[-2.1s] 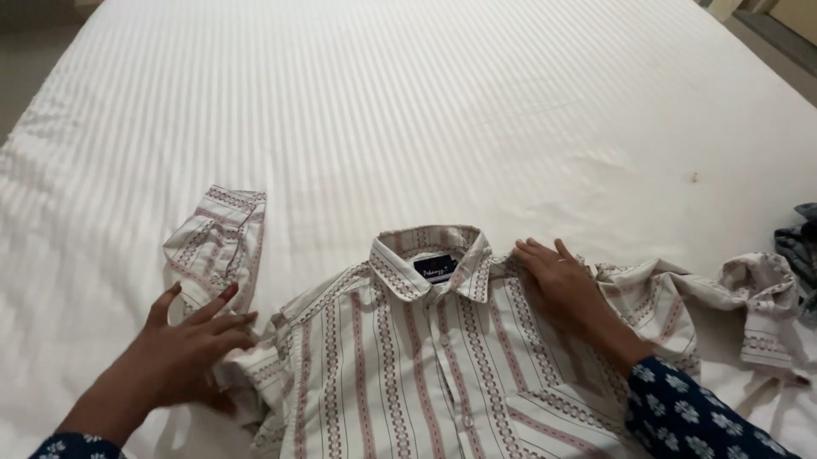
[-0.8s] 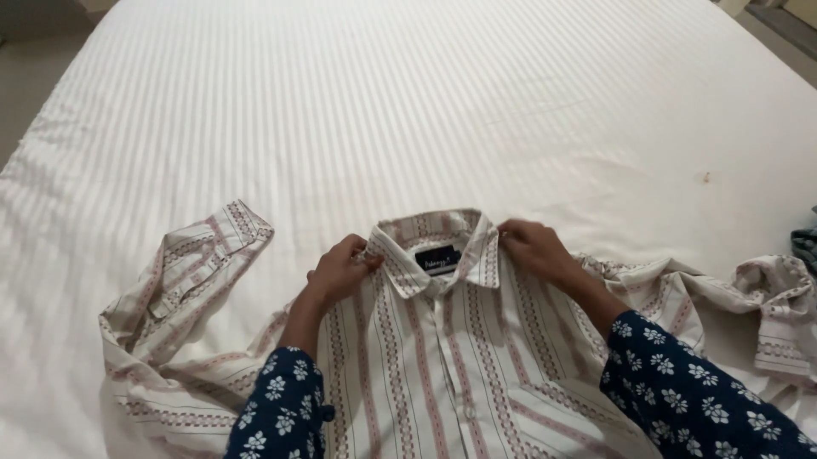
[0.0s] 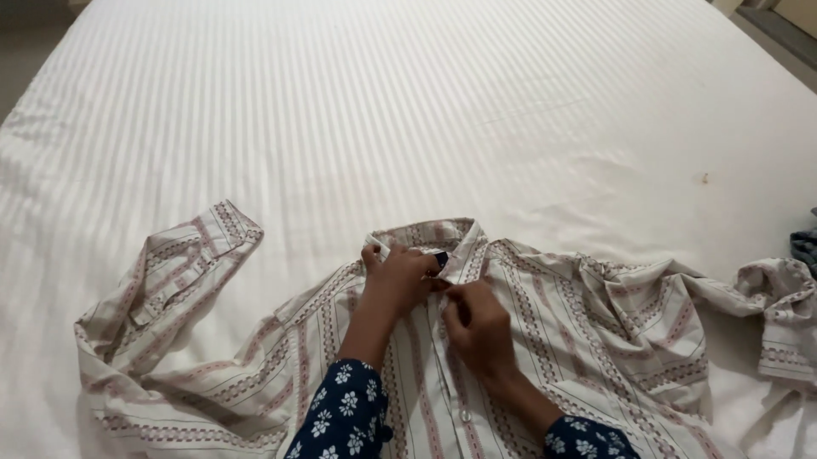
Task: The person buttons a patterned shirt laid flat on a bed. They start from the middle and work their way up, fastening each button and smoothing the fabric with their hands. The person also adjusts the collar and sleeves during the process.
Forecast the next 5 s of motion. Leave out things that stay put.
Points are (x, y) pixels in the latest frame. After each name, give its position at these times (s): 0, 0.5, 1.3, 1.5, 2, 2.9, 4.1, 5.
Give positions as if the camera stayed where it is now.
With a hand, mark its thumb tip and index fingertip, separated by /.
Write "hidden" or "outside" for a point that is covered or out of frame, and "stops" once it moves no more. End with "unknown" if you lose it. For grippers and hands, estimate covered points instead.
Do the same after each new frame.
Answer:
left hand: (442, 286)/(436, 275) (415, 283)/(423, 270) (427, 278)/(420, 284) (426, 279)/(415, 278) (429, 270)/(420, 280) (431, 268)/(431, 292) (429, 273)/(423, 284) (379, 253)/(380, 227)
right hand: (450, 300)/(454, 294) (423, 296)/(445, 299) (448, 279)/(454, 282) (436, 283)/(443, 290) (440, 285)/(453, 282) (450, 279)/(444, 281) (442, 280)/(446, 284) (490, 236)/(497, 215)

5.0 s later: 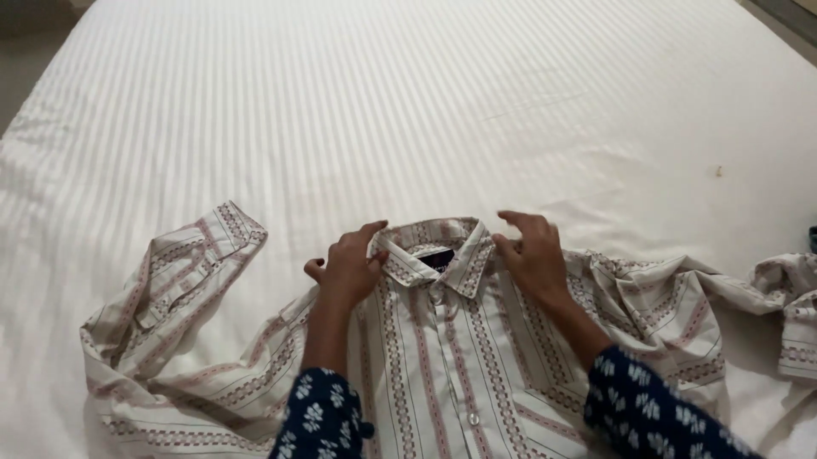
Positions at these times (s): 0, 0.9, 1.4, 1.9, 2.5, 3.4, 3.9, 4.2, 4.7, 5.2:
left hand: (383, 253)/(383, 227) (451, 222)/(423, 193) (472, 218)/(454, 214) (478, 221)/(448, 215) (479, 217)/(447, 211) (532, 348)/(482, 257) (536, 343)/(479, 254) (532, 347)/(479, 258) (537, 342)/(480, 255) (537, 340)/(481, 253)
right hand: (495, 236)/(502, 215) (489, 239)/(489, 204) (508, 251)/(532, 256) (503, 261)/(510, 232) (543, 267)/(546, 230) (533, 292)/(530, 248) (556, 274)/(570, 234) (505, 280)/(505, 241) (548, 258)/(569, 229) (521, 261)/(527, 227)

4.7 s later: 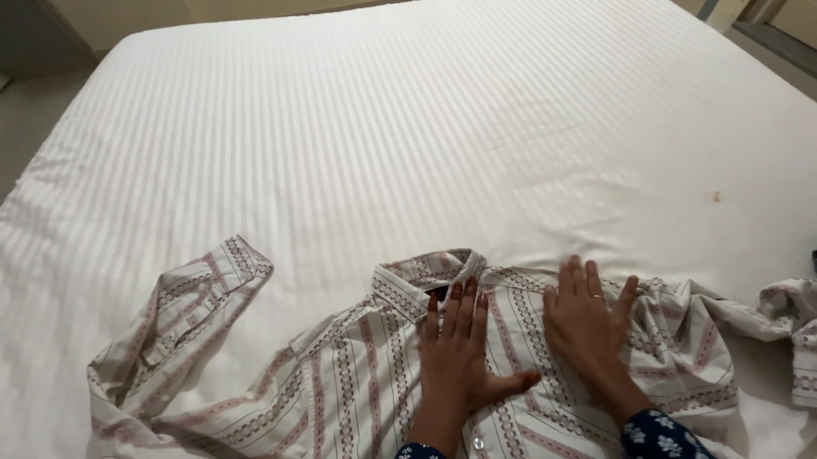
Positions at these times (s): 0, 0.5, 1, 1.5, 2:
left hand: (535, 377)/(475, 289) (535, 375)/(476, 287) (531, 377)/(475, 285) (518, 357)/(468, 285) (368, 314)/(348, 302)
right hand: (544, 289)/(564, 259) (517, 293)/(522, 257) (489, 314)/(489, 272) (541, 291)/(551, 258) (449, 253)/(457, 237)

